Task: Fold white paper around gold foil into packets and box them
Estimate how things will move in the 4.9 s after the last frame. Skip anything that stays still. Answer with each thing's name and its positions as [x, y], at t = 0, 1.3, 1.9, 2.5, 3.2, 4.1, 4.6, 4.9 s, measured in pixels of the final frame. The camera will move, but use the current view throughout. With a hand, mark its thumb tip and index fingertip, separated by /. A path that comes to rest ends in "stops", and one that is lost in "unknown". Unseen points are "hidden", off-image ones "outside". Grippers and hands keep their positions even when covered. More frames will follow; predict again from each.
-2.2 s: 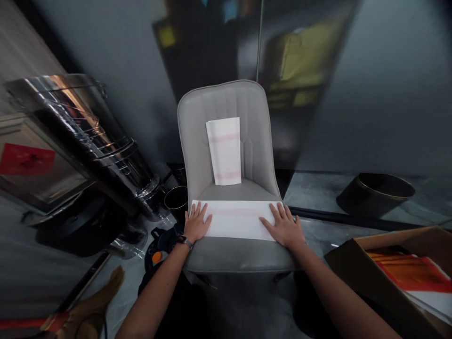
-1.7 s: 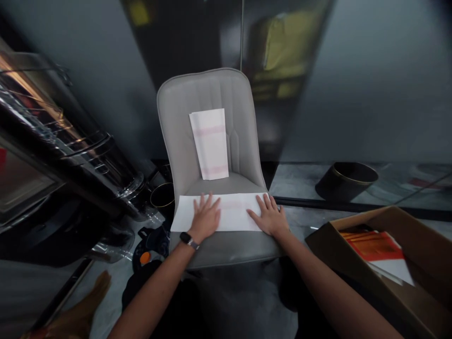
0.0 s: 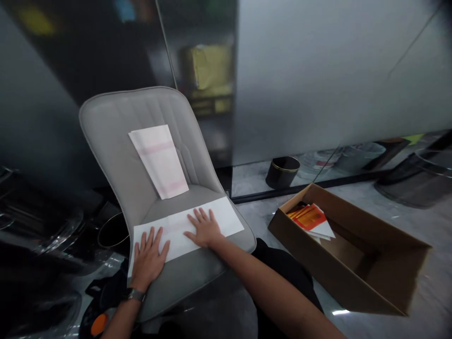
left hand: [165, 243]/[161, 229] [218, 225]/[213, 211] [205, 230]/[204, 219] [198, 239]/[203, 223] [203, 239]/[207, 226] [204, 239]/[207, 225] unknown
right hand: [184, 232]/[189, 214] [222, 210]/[221, 201] [228, 206]/[226, 208] [220, 241]/[214, 240] [221, 247]/[210, 243] [222, 259]/[214, 237] [235, 261]/[237, 229] [247, 251]/[255, 222]

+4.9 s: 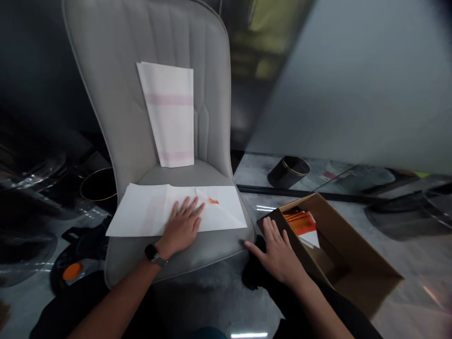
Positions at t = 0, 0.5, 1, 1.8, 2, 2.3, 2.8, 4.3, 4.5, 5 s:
long white paper sheet with orange-gold foil inside: [179, 209] [179, 210] [177, 210] [181, 209] [179, 212] [179, 215] [191, 169] [180, 198] stops
left hand: [198, 218]/[205, 205] [197, 221]/[204, 208] [198, 221]/[204, 208] [197, 221]/[203, 207] [200, 210]/[199, 200] [198, 201]/[199, 190] [178, 167]/[184, 169] [199, 213]/[192, 221] [197, 214]/[193, 221] [215, 231]/[217, 213]
right hand: [244, 244]/[260, 216] [190, 215]/[194, 194] [220, 242]/[221, 211] [229, 214]/[240, 209] [229, 223]/[233, 218] [227, 226]/[227, 217] [252, 190]/[245, 190] [241, 219]/[239, 206] [211, 243]/[215, 217] [212, 243]/[217, 216]

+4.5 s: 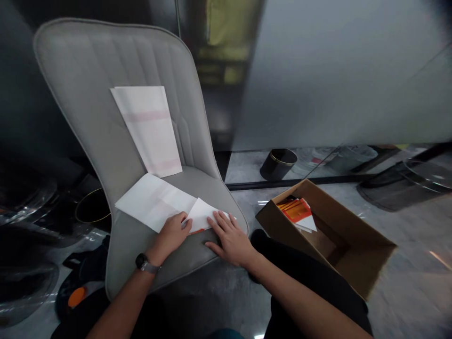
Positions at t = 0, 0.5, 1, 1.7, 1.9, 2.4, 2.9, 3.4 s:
left hand: [190, 220]/[187, 227] [209, 234]/[210, 216] [208, 231]/[208, 214] stops
right hand: [206, 245]/[207, 220] [207, 245]/[210, 219] [204, 250]/[213, 220] [213, 248]/[223, 221] stops

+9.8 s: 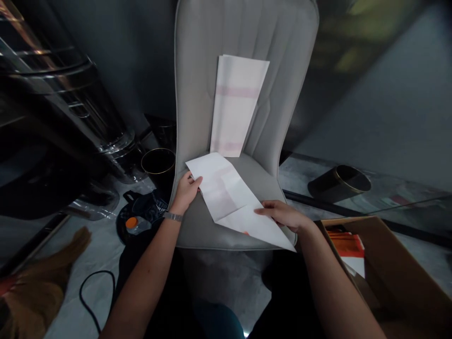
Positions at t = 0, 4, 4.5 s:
long white paper sheet with orange-gold foil inside: [232, 196] [223, 181] [223, 181]

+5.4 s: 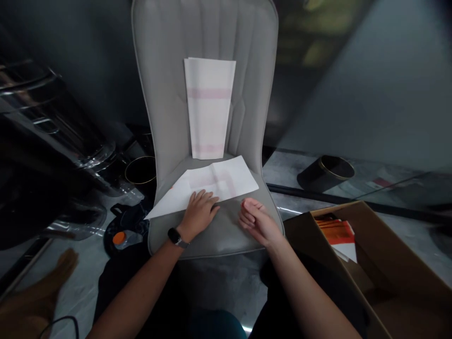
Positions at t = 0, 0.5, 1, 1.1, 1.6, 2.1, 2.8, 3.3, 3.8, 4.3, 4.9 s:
long white paper sheet with orange-gold foil inside: [208, 185] [202, 197] [204, 197] [203, 197] [204, 197] [209, 203] [212, 198] stops
left hand: [218, 208]/[220, 200] [220, 214]/[223, 209] [234, 213]/[236, 210] [232, 213]/[235, 209] [234, 220]/[237, 217] [231, 223]/[236, 218] [214, 204]/[224, 194] [219, 210]/[228, 201] [224, 209]/[228, 198] [225, 209]/[229, 196] [226, 212]/[229, 198]
right hand: [244, 202]/[245, 208] [271, 209]/[271, 219] [270, 220]/[274, 223] [270, 220]/[274, 223] [267, 209]/[268, 216] [246, 204]/[251, 193] [240, 218]/[230, 208] [236, 233]/[228, 218] [234, 236]/[226, 216] [228, 245]/[229, 222] [248, 254]/[259, 226]

